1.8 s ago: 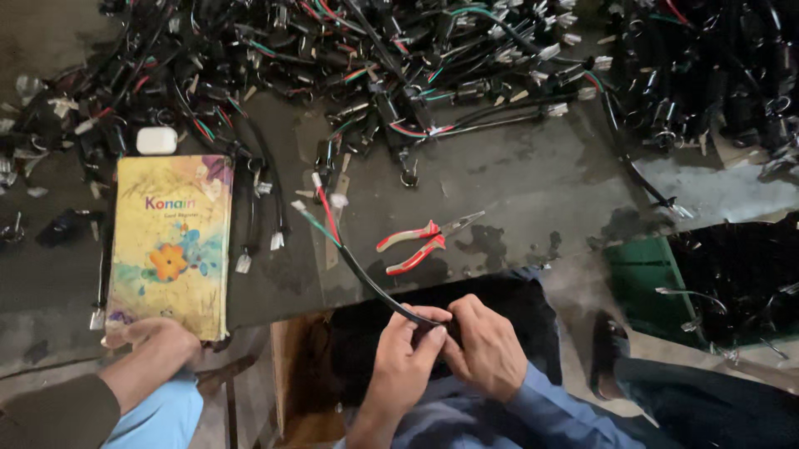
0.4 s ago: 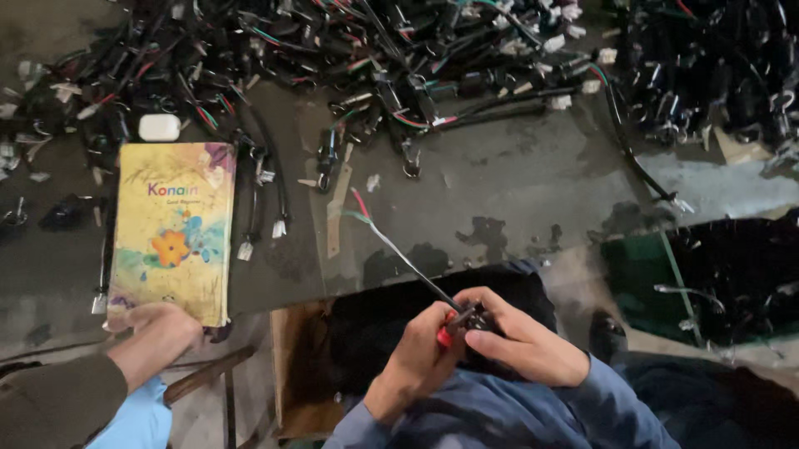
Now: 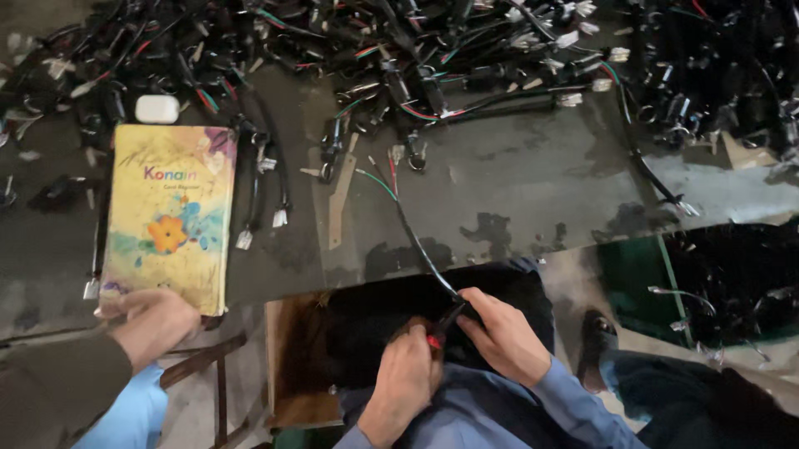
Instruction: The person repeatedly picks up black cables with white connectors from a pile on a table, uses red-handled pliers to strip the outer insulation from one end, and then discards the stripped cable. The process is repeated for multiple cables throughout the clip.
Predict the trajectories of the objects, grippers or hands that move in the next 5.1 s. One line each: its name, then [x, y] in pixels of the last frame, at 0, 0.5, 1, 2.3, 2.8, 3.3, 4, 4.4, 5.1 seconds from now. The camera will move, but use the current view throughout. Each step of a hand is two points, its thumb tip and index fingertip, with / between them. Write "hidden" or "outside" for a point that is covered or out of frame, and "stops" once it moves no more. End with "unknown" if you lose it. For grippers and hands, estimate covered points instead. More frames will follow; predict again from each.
red-handled pliers: [436, 339] [438, 333] [438, 322] [412, 204] stops
black cable with white connectors: [487, 111] [487, 111] [487, 111] [453, 287] [475, 314] [349, 304] [384, 252] [399, 263] [376, 275]
left hand: [437, 349]/[426, 337] [449, 338]/[437, 320] [452, 323]/[439, 315] [433, 302]/[447, 302] [463, 325]/[456, 313] [345, 301]/[380, 310] [419, 292]/[415, 278] [430, 304]/[419, 279] [441, 321]/[445, 301]
right hand: [461, 322]/[457, 301] [460, 315]/[466, 283] [457, 317]/[463, 293] [418, 356]/[415, 348] [504, 266]/[488, 279] [430, 336]/[431, 316] [442, 316]/[444, 290] [444, 322]/[441, 295] [444, 322]/[447, 300]

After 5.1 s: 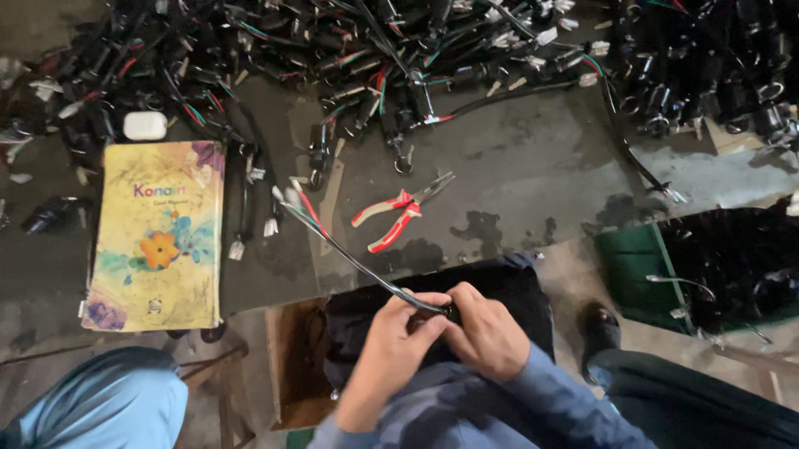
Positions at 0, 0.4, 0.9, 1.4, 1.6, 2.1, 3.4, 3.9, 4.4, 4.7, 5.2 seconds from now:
red-handled pliers: [404, 207] [404, 207] [415, 298] [444, 323] [437, 334] [441, 331] [390, 180] stops
black cable with white connectors: [375, 278] [392, 285] [455, 242] [409, 264] [416, 255] [422, 251] hidden hidden hidden hidden hidden
black cable with white connectors: [609, 110] [609, 110] [609, 110] [609, 110] [609, 110] [609, 110] [609, 110] [609, 110] [609, 110] [609, 110] [640, 123]
left hand: [442, 322]/[445, 302] [468, 341]/[465, 319] [424, 321]/[416, 302] [456, 331]/[447, 314] [441, 341]/[431, 324] [453, 340]/[441, 322] [522, 300]/[507, 266] [714, 442]/[686, 423] outside/[663, 445] [500, 342]/[494, 342] [486, 336]/[479, 333]
right hand: [445, 323]/[448, 300] [468, 340]/[459, 323] [484, 313]/[480, 287] [464, 322]/[455, 283] [460, 317]/[455, 288] [470, 312]/[469, 278] [695, 125]/[765, 91] [559, 59]/[575, 49] [621, 21]/[644, 20] [618, 165]/[661, 144] [655, 135]/[656, 136]

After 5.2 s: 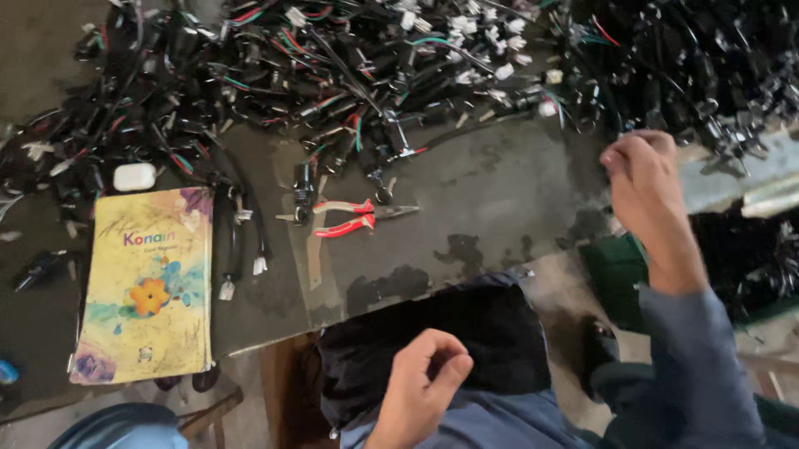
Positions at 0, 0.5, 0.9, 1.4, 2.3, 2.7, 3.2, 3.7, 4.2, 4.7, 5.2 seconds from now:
black cable with white connectors: [584, 140] [532, 139] [486, 316] [466, 319] [371, 310] [356, 320] [394, 289] [368, 310] [364, 289] [362, 309] [368, 306]
left hand: [467, 353]/[461, 351] [452, 348]/[446, 351] [433, 323]/[407, 303] [453, 343]/[454, 332] [365, 321]/[396, 339] [348, 329]/[379, 333] [402, 333]/[384, 301] [421, 328]/[407, 311] [415, 332]/[395, 301] [425, 344]/[425, 330] [439, 352]/[437, 347]
right hand: [601, 148]/[603, 149] [525, 190]/[529, 159] [553, 344]/[543, 330] [482, 308]/[472, 310] [435, 385]/[427, 356] [421, 356]/[426, 326] [430, 345]/[426, 316] [435, 343]/[426, 312] [427, 353]/[414, 332] [427, 349]/[434, 332] [444, 366]/[447, 357]

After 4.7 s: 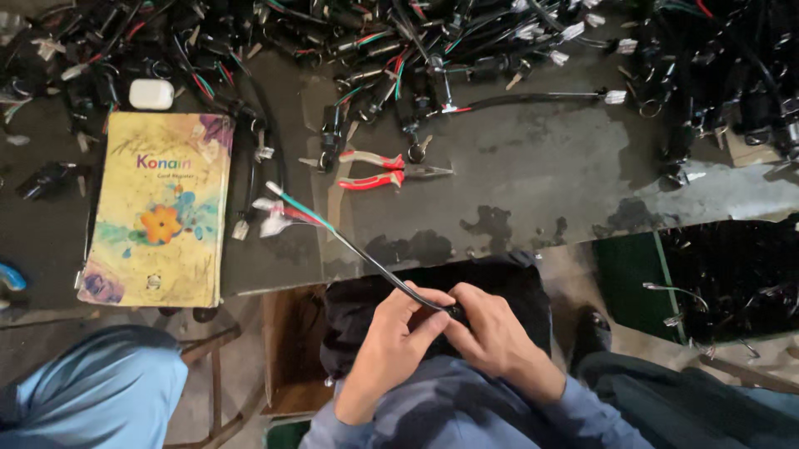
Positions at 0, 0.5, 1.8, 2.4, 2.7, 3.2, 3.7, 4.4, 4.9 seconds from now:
red-handled pliers: [393, 171] [393, 171] [429, 318] [440, 323] [444, 313] [443, 323] [406, 283] [397, 215] [396, 213]
black cable with white connectors: [383, 271] [392, 269] [430, 239] [428, 232] [430, 233] [406, 274] hidden hidden hidden
black cable with white connectors: [506, 100] [506, 100] [506, 100] [506, 100] [506, 100] [506, 100] [506, 100] [496, 168] [509, 349]
left hand: [443, 316]/[446, 302] [459, 327]/[457, 321] [440, 332]/[435, 312] [447, 328]/[432, 322] [453, 315]/[442, 306] [452, 326]/[452, 301] [419, 292]/[402, 277] [434, 268]/[402, 226] [468, 315]/[476, 300]
right hand: [444, 321]/[453, 306] [463, 341]/[463, 333] [462, 309]/[459, 273] [477, 303]/[475, 279] [467, 300]/[479, 283] [468, 339]/[474, 316] [674, 201]/[721, 185] [498, 212]/[522, 182] [569, 364]/[533, 353]

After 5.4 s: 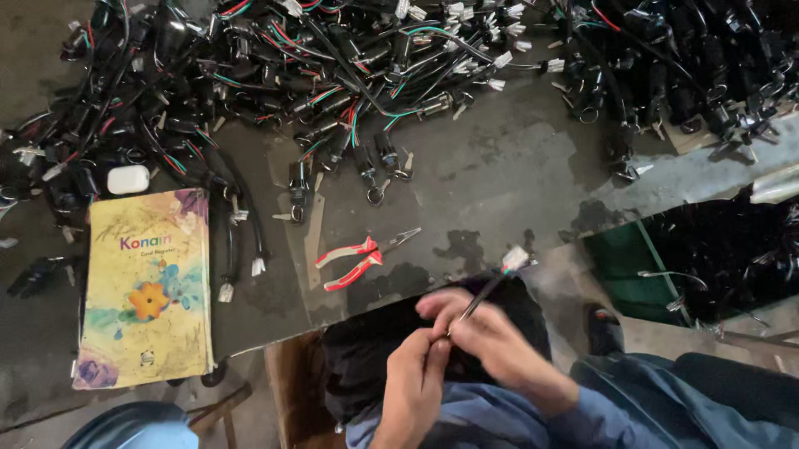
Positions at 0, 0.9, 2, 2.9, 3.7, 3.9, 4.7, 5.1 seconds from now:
red-handled pliers: [367, 253] [367, 253] [367, 253] [367, 253] [367, 253] [367, 253] [367, 253] [388, 331]
black cable with white connectors: [467, 312] [343, 305] [353, 305] [351, 322] [368, 354] [371, 327] [388, 281] [414, 256]
left hand: [440, 339]/[445, 336] [373, 338]/[387, 311] [371, 307]/[389, 305] [428, 341]/[408, 311] [427, 331]/[429, 321] [436, 358]/[442, 336] [408, 323]/[406, 283] [406, 342]/[394, 326]
right hand: [456, 319]/[446, 327] [426, 357]/[424, 327] [429, 361]/[423, 340] [441, 352]/[429, 326] [435, 343]/[447, 329] [439, 351]/[446, 341] [447, 348]/[440, 322] [459, 327]/[455, 305]

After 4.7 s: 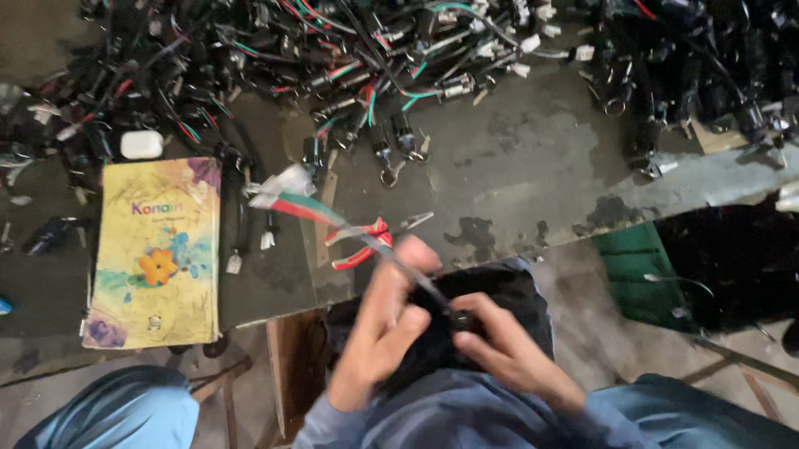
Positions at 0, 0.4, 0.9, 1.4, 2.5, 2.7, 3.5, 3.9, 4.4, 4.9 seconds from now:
red-handled pliers: [378, 237] [399, 316] [444, 330] [438, 345] [441, 336] [437, 348] [395, 240] [401, 242] stops
black cable with white connectors: [402, 266] [430, 242] [411, 270] [415, 269] [422, 270] [420, 275] hidden hidden hidden hidden
black cable with white connectors: [386, 71] [386, 71] [386, 71] [386, 71] [386, 71] [386, 71] [396, 90] [434, 264] [498, 292] [373, 301]
left hand: [422, 309]/[422, 269] [416, 328]/[405, 311] [453, 342]/[448, 325] [446, 343]/[434, 335] [454, 339]/[442, 323] [456, 346]/[440, 332] [418, 243]/[387, 221] [435, 290]/[452, 284] [461, 335]/[460, 314] [377, 314]/[405, 319]
right hand: [458, 337]/[452, 311] [471, 317]/[469, 294] [467, 334]/[460, 290] [465, 327]/[462, 300] [468, 326]/[476, 306] [462, 330]/[468, 310] [446, 143]/[449, 128] [451, 361]/[448, 350] [538, 250]/[521, 262] [434, 352]/[434, 333]

